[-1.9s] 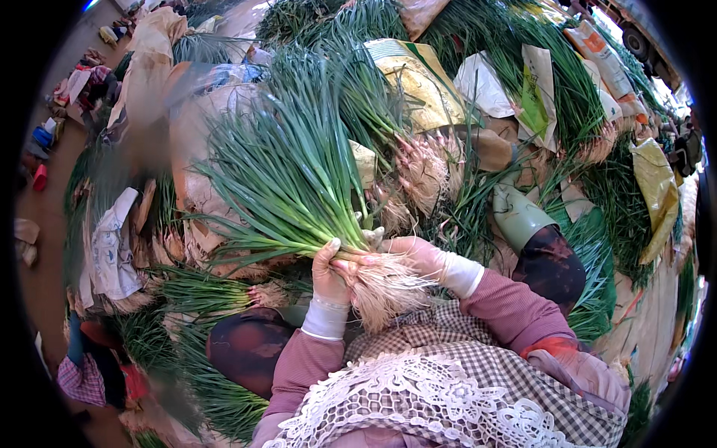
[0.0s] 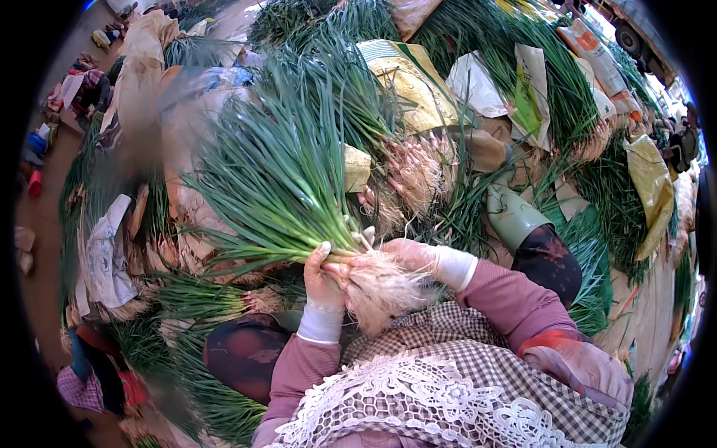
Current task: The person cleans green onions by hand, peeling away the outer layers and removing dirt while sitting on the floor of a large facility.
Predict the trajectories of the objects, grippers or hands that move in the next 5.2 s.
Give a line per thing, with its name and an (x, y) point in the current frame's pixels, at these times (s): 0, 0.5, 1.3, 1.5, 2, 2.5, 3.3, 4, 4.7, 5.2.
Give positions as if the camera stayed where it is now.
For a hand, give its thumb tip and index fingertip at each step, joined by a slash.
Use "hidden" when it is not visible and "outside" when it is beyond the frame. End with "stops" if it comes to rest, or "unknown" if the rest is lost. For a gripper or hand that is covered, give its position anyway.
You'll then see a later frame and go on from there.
large bunch of green onions: (305, 211) (296, 215) (307, 215) (298, 216) (298, 215) (297, 221) (304, 223) (251, 215) (297, 228) (307, 228)
single green onion: hidden hidden hidden (369, 120) (381, 130) (350, 204) (356, 206) hidden hidden hidden
single green onion: hidden hidden hidden hidden hidden hidden hidden (382, 95) (346, 193) (364, 191)
left hand: (320, 245)/(343, 238) (306, 252)/(333, 223) (320, 254)/(348, 225) (293, 253)/(341, 225) (298, 249)/(335, 221) (297, 259)/(331, 230) (302, 260)/(336, 231) (263, 263)/(288, 218) (307, 260)/(337, 228) (307, 265)/(335, 243)
right hand: (371, 245)/(369, 247) (415, 152)/(406, 158) (389, 195)/(389, 184) (392, 147)/(398, 140) (420, 168)/(410, 165) (379, 226)/(376, 236) (362, 279)/(364, 278) (431, 122)/(414, 125) (393, 253)/(391, 246) (365, 214)/(357, 225)

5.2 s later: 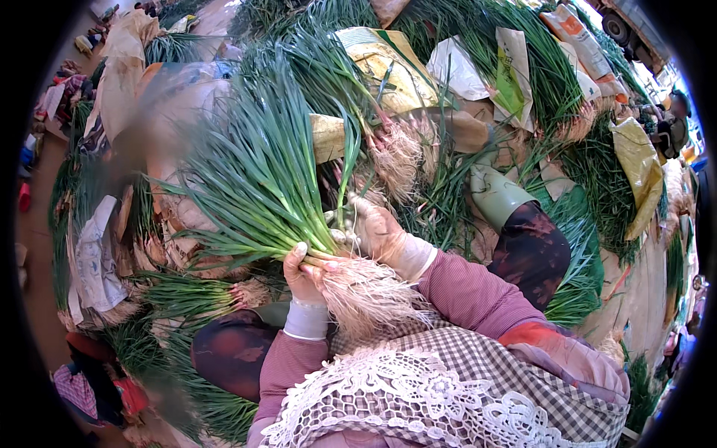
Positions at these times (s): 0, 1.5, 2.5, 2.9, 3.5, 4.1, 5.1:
large bunch of green onions: (289, 213) (295, 203) (301, 209) (285, 209) (299, 205) (321, 194) (113, 275)
green onion with a pink stem: (361, 87) (335, 161) (351, 183) (344, 178) hidden hidden hidden
single green onion: hidden hidden hidden (363, 126) (346, 186) hidden hidden
left hand: (290, 250)/(318, 227) (298, 237)/(320, 241) (302, 240)/(338, 217) (293, 242)/(334, 217) (305, 241)/(332, 232) (334, 243)/(364, 243) (114, 414)/(116, 397)
right hand: (347, 197)/(339, 209) (333, 181)/(327, 195) (396, 191)/(402, 195) (387, 195)/(388, 195) (362, 213)/(365, 217) (351, 260)/(338, 189) (230, 380)/(246, 373)

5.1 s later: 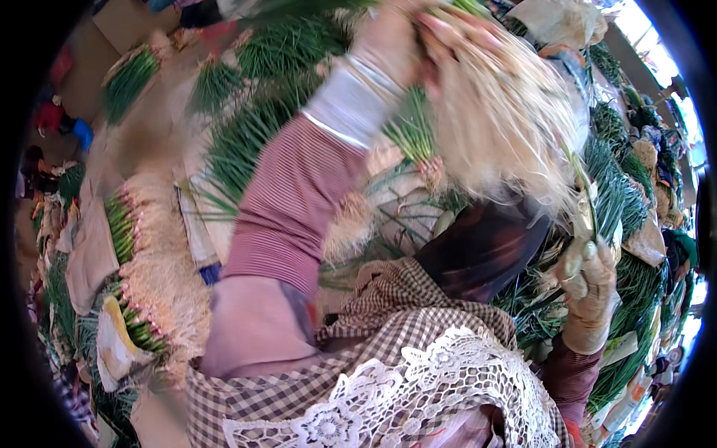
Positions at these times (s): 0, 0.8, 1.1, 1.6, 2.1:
large bunch of green onions: (454, 28) (299, 162) (344, 145) (489, 170) (489, 170)
left hand: outside/(469, 21) (275, 216)/(284, 216) (263, 206)/(279, 211) (265, 205)/(259, 223) (515, 114)/(520, 99)
right hand: (595, 246)/(577, 250) (610, 284)/(604, 289) (552, 321)/(553, 315) (538, 311)/(539, 308) (578, 270)/(579, 272)

